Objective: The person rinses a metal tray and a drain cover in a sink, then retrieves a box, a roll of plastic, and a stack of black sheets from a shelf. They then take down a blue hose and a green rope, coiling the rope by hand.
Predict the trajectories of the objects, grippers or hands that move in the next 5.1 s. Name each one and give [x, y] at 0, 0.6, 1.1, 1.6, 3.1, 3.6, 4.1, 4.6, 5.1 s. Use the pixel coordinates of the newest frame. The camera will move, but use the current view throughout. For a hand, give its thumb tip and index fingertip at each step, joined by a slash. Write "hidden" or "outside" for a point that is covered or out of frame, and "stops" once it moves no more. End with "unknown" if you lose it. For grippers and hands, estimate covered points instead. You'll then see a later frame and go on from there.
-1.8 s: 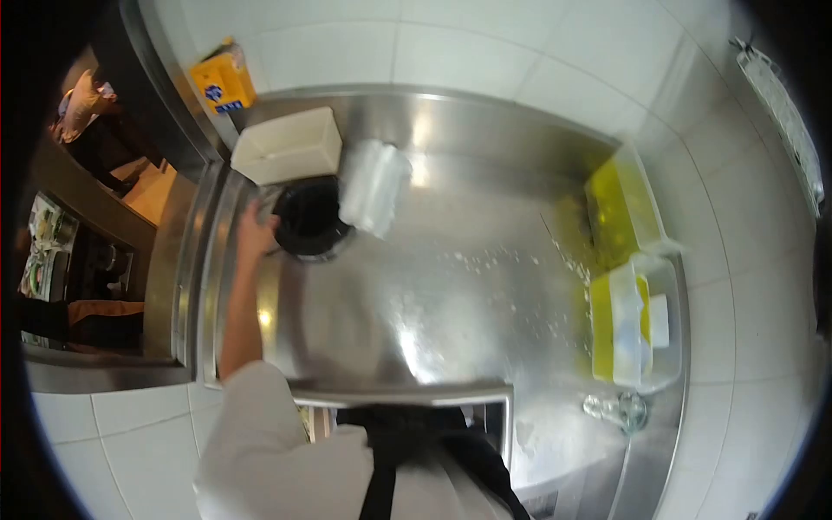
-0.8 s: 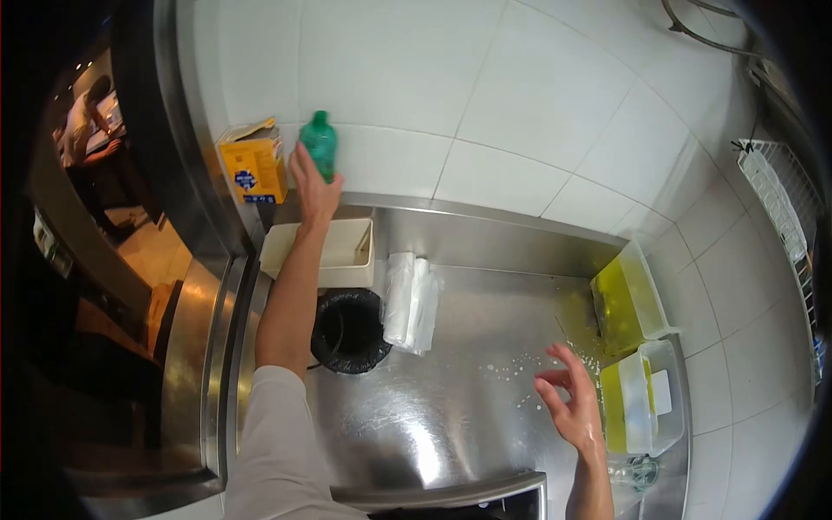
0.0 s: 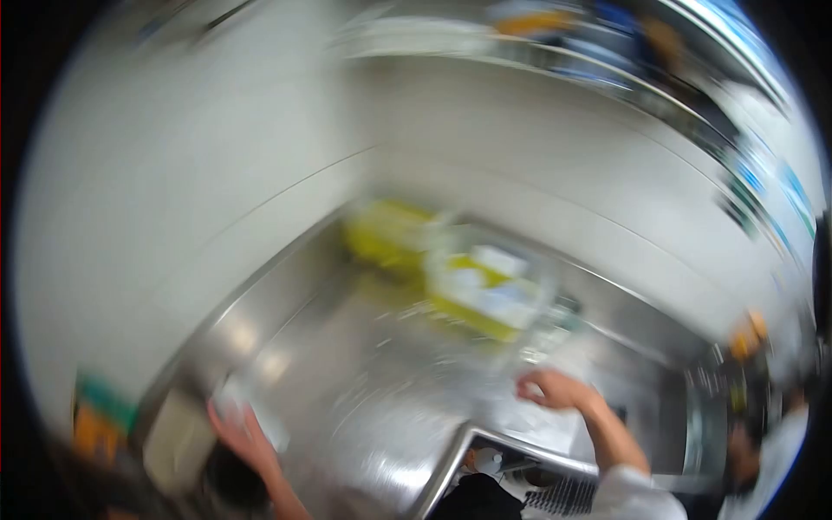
stack of black sheets: hidden [724, 108] [693, 90] [724, 89] hidden [700, 386] [558, 441] [552, 448] [520, 458]
roll of black plastic: hidden [728, 139] [728, 139] [721, 121] hidden [690, 371] [550, 449] [564, 433] [733, 165]
small black sheet: hidden hidden hidden hidden hidden hidden [522, 421] [507, 455] [457, 497]
left hand: [242, 405]/[211, 398] [594, 255]/[595, 220] [695, 71]/[662, 33] [697, 60]/[682, 42] unknown
right hand: [527, 391]/[517, 382] [777, 160]/[774, 146] [758, 153]/[753, 149] [757, 130]/[752, 127] unknown

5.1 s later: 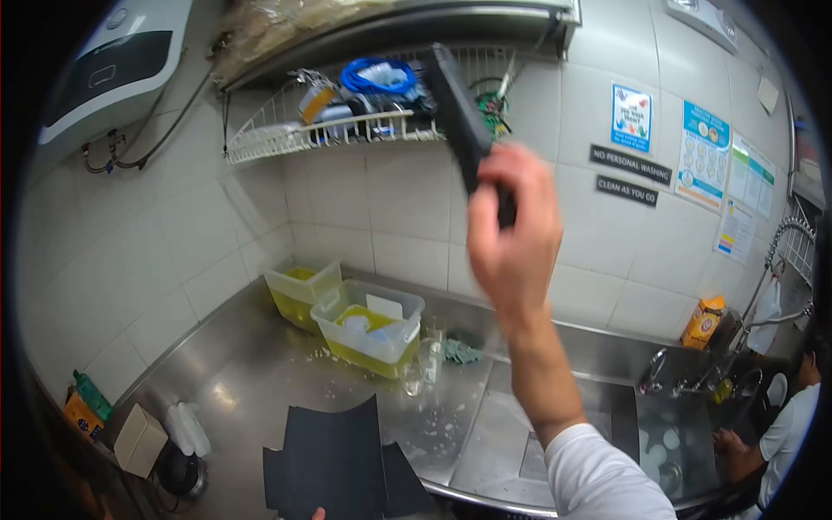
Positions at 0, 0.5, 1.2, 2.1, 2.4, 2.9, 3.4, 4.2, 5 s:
stack of black sheets: [335, 461] [379, 445] [557, 431] [583, 415] [530, 460] [499, 472] [490, 422] [446, 438] [450, 434]
roll of black plastic: [471, 133] [422, 105] [422, 105] [422, 105] [422, 105] [422, 105] [422, 105] [422, 105] hidden
small black sheet: [274, 478] [315, 450] [502, 414] [465, 429] [455, 441] [551, 468] [586, 462] [453, 417] [457, 423]
coiled blue hose: [378, 77] [378, 77] [378, 77] [378, 77] [378, 77] [378, 77] [378, 77] [378, 77] [387, 47]
left hand: [325, 514]/[311, 501] [345, 486]/[327, 470] [529, 451]/[519, 430] [480, 427]/[478, 431] [481, 435]/[475, 435] [504, 451]/[483, 447] [485, 402]/[477, 395] [405, 387]/[396, 365] [303, 423]/[306, 421]
right hand: [485, 185]/[490, 164] [428, 342]/[435, 317] [586, 444]/[587, 437] [606, 416]/[607, 411] [565, 446]/[564, 444] [571, 447]/[566, 446] [599, 444]/[596, 443] [477, 423]/[487, 407] [356, 68]/[379, 59]

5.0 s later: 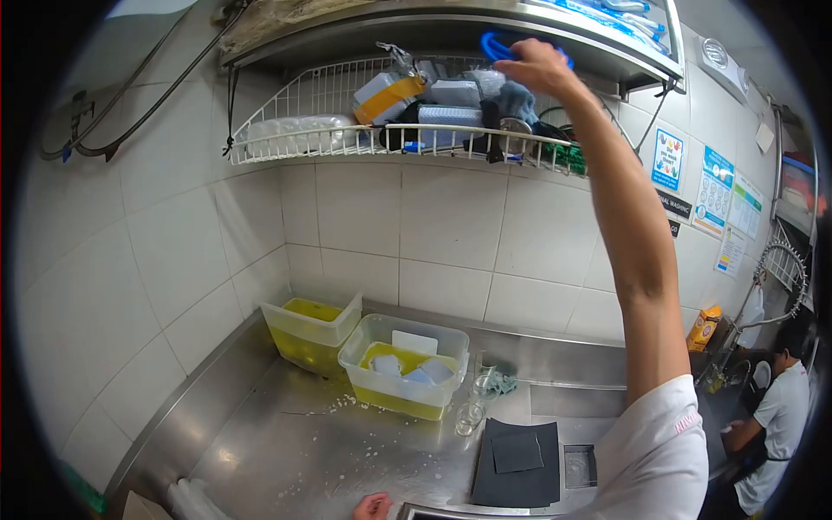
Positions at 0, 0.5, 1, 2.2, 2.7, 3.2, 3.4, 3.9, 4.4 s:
coiled blue hose: [523, 53] hidden hidden [443, 455] [391, 501] [544, 249] [609, 215] [645, 214] [664, 80]
green rope: [564, 152] [564, 152] [564, 152] [564, 152] [575, 122] [666, 158] [707, 183] [777, 305] [681, 431]

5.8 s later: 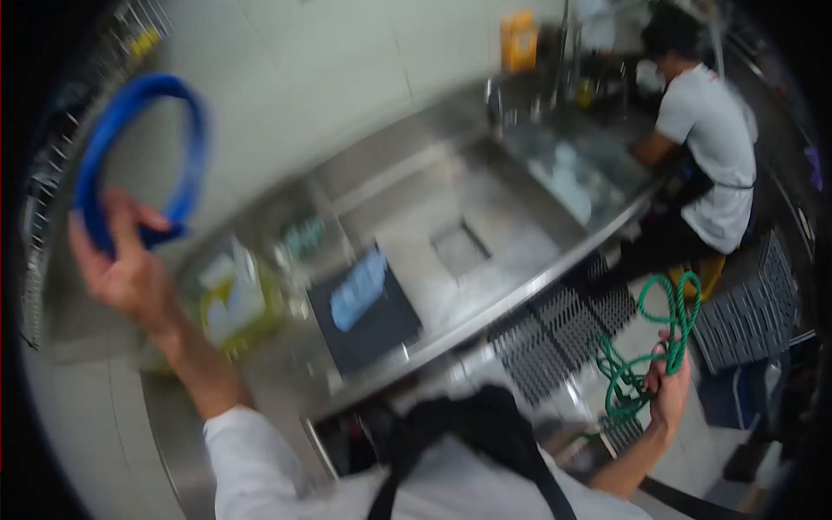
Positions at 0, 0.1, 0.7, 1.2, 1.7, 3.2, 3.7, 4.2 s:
coiled blue hose: [140, 162] [307, 273] [339, 309] [339, 309] [339, 309] hidden hidden hidden
green rope: [653, 344] [650, 369] [485, 301] [447, 378] [600, 405] [685, 358] [691, 338] [690, 346]
left hand: [135, 194]/[129, 190] [272, 263]/[275, 262] [451, 374]/[433, 326] [372, 309]/[384, 300] [641, 380]/[631, 389] [418, 196]/[420, 204] [522, 232]/[524, 232] [656, 362]/[652, 358]
right hand: [652, 354]/[657, 335] [655, 372]/[663, 346] [475, 330]/[494, 283] [605, 379]/[620, 368] [615, 418]/[627, 384] [768, 382]/[783, 369] unknown

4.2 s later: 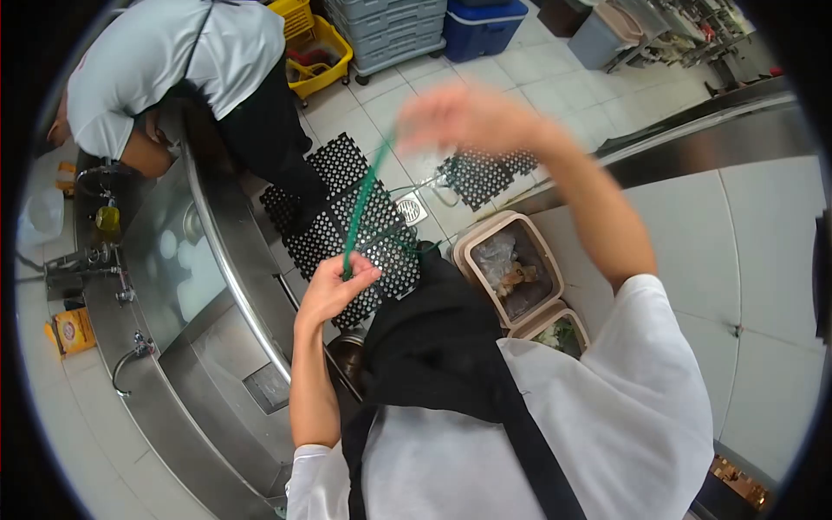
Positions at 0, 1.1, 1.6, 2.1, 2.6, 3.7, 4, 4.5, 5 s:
green rope: [360, 214] [335, 90] [291, 149] [406, 127] [399, 117] [396, 78] [411, 92] [386, 105] [394, 70]
left hand: [376, 269]/[370, 272] [330, 192]/[338, 210] [249, 93]/[266, 70] [378, 116]/[392, 119] [366, 23]/[365, 46] [408, 106]/[420, 108] [427, 97]/[431, 111] [378, 55]/[384, 63] [409, 69]/[410, 91]
right hand: [407, 139]/[394, 135] [386, 40]/[381, 45] [325, 168]/[320, 175] [407, 139]/[406, 136] [437, 199]/[438, 192] [444, 41]/[445, 42] [429, 112]/[437, 95] [444, 200]/[449, 189] [468, 92]/[469, 92]

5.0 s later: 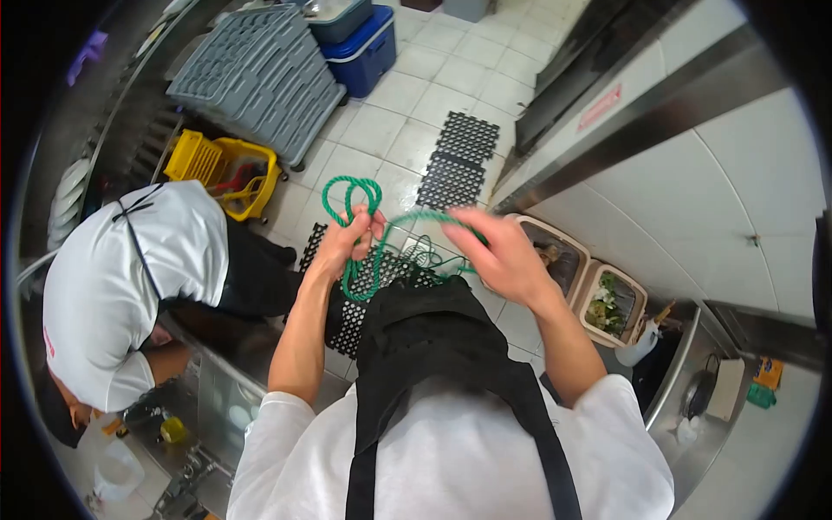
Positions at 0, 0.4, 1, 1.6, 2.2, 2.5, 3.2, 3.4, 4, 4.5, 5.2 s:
green rope: [360, 227] [374, 229] [390, 203] [322, 185] [411, 221] [385, 226] [290, 196] [326, 191] [274, 244] [362, 228] [479, 224]
left hand: [367, 205]/[379, 218] [410, 252]/[402, 258] [415, 195]/[416, 207] [341, 158]/[342, 173] [440, 259]/[440, 224] [414, 244]/[409, 248] [295, 171]/[296, 180] [356, 202]/[347, 199] [310, 266]/[311, 254] [392, 237]/[400, 228] [477, 176]/[483, 196]
right hand: [452, 230]/[449, 220] [385, 134]/[391, 127] [424, 258]/[417, 232] [486, 314]/[481, 308] [401, 117]/[399, 114] [438, 110]/[439, 108] [461, 295]/[465, 294] [422, 309]/[429, 303] [303, 148]/[309, 147] [384, 263]/[387, 248] [534, 377]/[531, 364]

